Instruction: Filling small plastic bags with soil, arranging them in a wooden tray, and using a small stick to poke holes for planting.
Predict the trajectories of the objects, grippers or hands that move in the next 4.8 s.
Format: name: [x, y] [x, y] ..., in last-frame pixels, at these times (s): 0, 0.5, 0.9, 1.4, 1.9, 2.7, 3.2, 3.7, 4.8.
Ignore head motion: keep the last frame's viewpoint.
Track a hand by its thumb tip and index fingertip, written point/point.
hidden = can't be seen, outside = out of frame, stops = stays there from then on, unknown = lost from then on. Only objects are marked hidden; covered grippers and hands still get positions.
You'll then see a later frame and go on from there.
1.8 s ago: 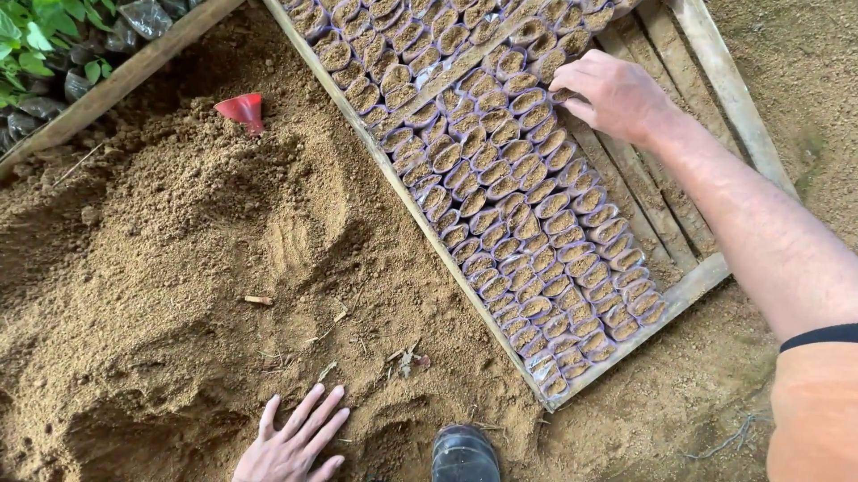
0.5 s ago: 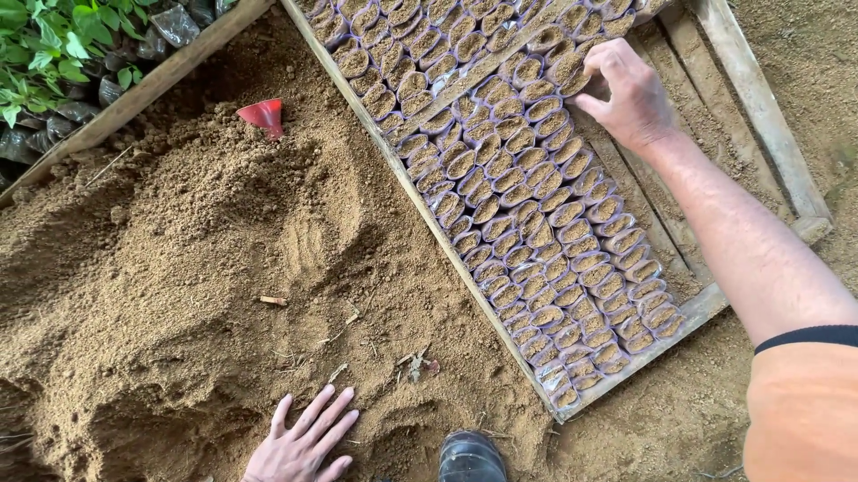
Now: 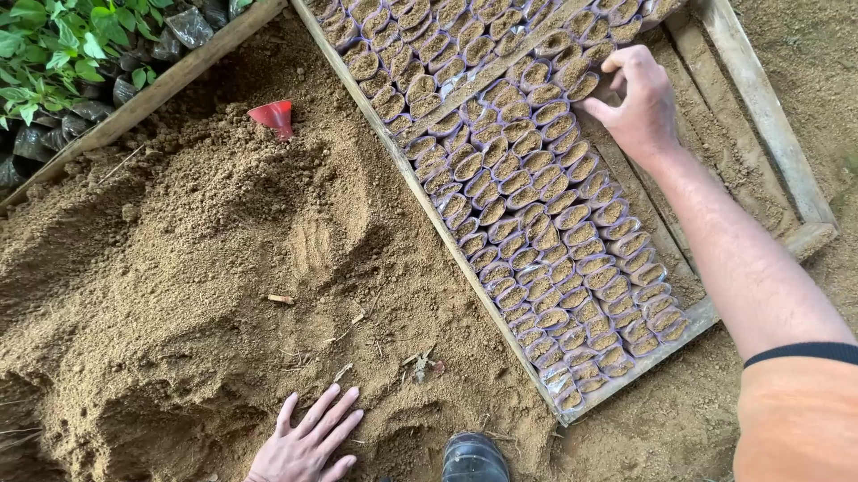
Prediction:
left hand: [357, 460]/[362, 408] [357, 461]/[362, 408] [356, 461]/[363, 408] [358, 461]/[363, 408] [356, 461]/[363, 408] [354, 461]/[363, 409] [353, 459]/[360, 408] outside/[338, 432] [196, 434]/[269, 401]
right hand: [584, 99]/[609, 69] [602, 88]/[574, 78] [603, 75]/[575, 71] [606, 65]/[596, 59] [583, 113]/[601, 100] [572, 103]/[599, 80] [599, 111]/[618, 93] [442, 313]/[453, 309] outside

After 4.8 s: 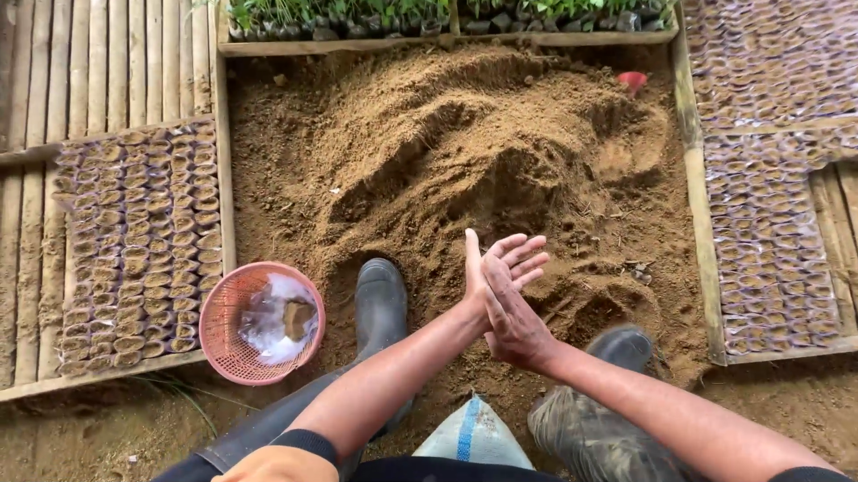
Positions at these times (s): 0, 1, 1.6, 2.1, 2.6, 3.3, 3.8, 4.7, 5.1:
small translucent plastic bag: hidden hidden hidden hidden hidden hidden [339, 245] [492, 220] [496, 236]
left hand: [468, 228]/[524, 237] [432, 221]/[477, 227] [331, 191]/[357, 198] [265, 349]/[266, 352] [259, 355]/[260, 358] [235, 327]/[227, 334] [337, 244]/[337, 222] [500, 247]/[495, 230] [493, 244]/[498, 248]
right hand: [491, 317]/[480, 287] [452, 317]/[436, 291] [465, 306]/[456, 255] [490, 270]/[479, 259] [492, 262]/[487, 246] [496, 259]/[492, 250] [481, 262]/[478, 246] [507, 224]/[502, 220] [505, 237]/[503, 233]

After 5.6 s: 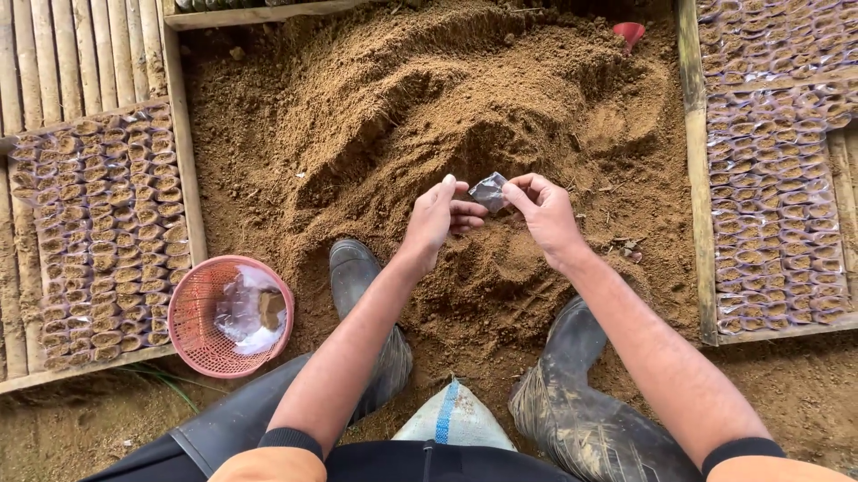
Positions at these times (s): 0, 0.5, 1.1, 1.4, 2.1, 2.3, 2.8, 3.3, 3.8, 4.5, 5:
small translucent plastic bag: [489, 191] [477, 195] [479, 196] [480, 195] [477, 204] [475, 208] [479, 211] [434, 191] [432, 204] [429, 172] [449, 211]
left hand: [447, 176]/[465, 187] [476, 192]/[458, 177] [480, 198]/[457, 172] [479, 201]/[463, 172] [470, 192]/[461, 180] [477, 205]/[464, 185] [484, 214]/[476, 186] [431, 183]/[426, 150] [435, 192]/[440, 181] [428, 166]/[426, 148] [465, 252]/[468, 251]
right hand: [505, 189]/[505, 190] [483, 205]/[486, 201] [487, 203]/[493, 204] [483, 207]/[490, 199] [488, 206]/[488, 205] [486, 209]/[485, 206] [474, 222]/[475, 200] [478, 266]/[497, 224] [495, 228]/[497, 215] [447, 269]/[480, 222] [482, 254]/[483, 232]

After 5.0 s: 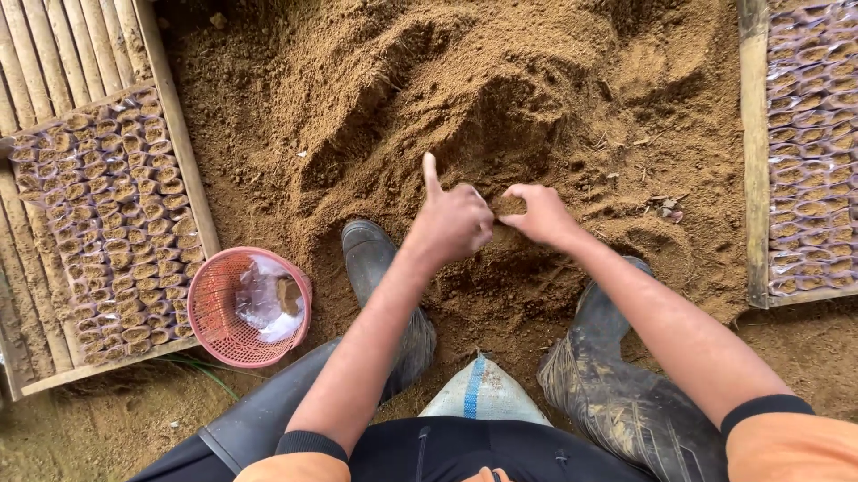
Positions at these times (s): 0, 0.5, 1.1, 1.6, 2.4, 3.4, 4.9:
small translucent plastic bag: [463, 184] [483, 215] [485, 209] stops
left hand: [483, 228]/[487, 227] [501, 248]/[496, 236] [502, 248]/[489, 241] [495, 250]/[490, 237] [497, 244]/[488, 235] [496, 245]/[488, 236] [490, 247]/[479, 238]
right hand: [502, 226]/[502, 201] [504, 220]/[490, 190] [533, 210]/[516, 167] [525, 220]/[522, 194] [528, 191]/[521, 184] [520, 175]/[534, 197] [514, 183]/[528, 192]

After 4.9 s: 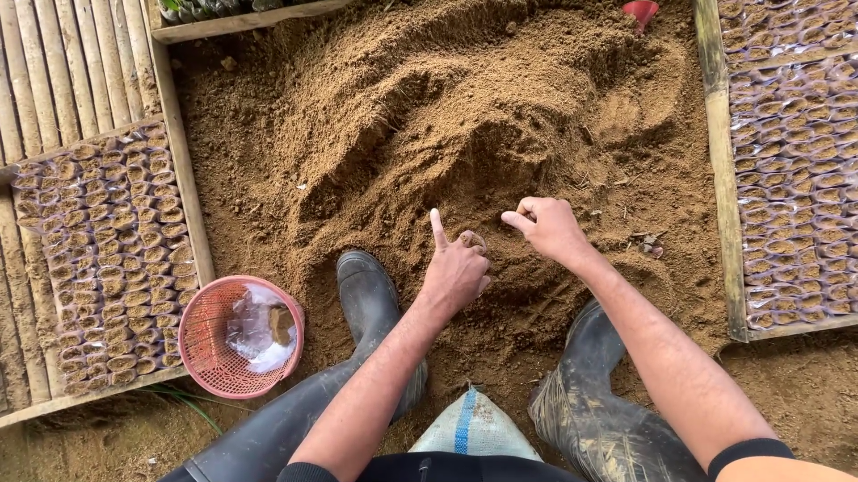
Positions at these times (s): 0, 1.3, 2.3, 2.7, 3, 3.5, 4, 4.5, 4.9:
left hand: [483, 279]/[472, 270] [478, 276]/[470, 266] [484, 266]/[474, 264] [482, 275]/[467, 275] [483, 277]/[471, 269] [472, 263]/[475, 260] [488, 273]/[482, 261] stops
right hand: [505, 218]/[518, 227] [508, 259]/[505, 234] [497, 263]/[480, 255] [501, 261]/[491, 226] [504, 261]/[495, 244] [513, 249]/[503, 232] [500, 252]/[490, 244] [513, 263]/[507, 243] [492, 245]/[484, 236]

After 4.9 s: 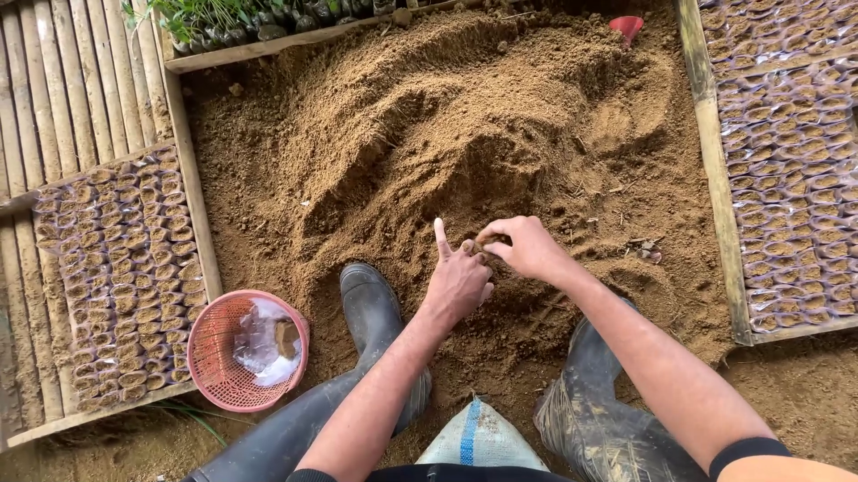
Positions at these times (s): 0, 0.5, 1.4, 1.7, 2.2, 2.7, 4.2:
right hand: [489, 253]/[481, 244] [505, 263]/[482, 261] [504, 266]/[490, 253] [492, 252]/[479, 247] [505, 269]/[495, 252] [486, 256]/[479, 246] [502, 226]/[512, 244]

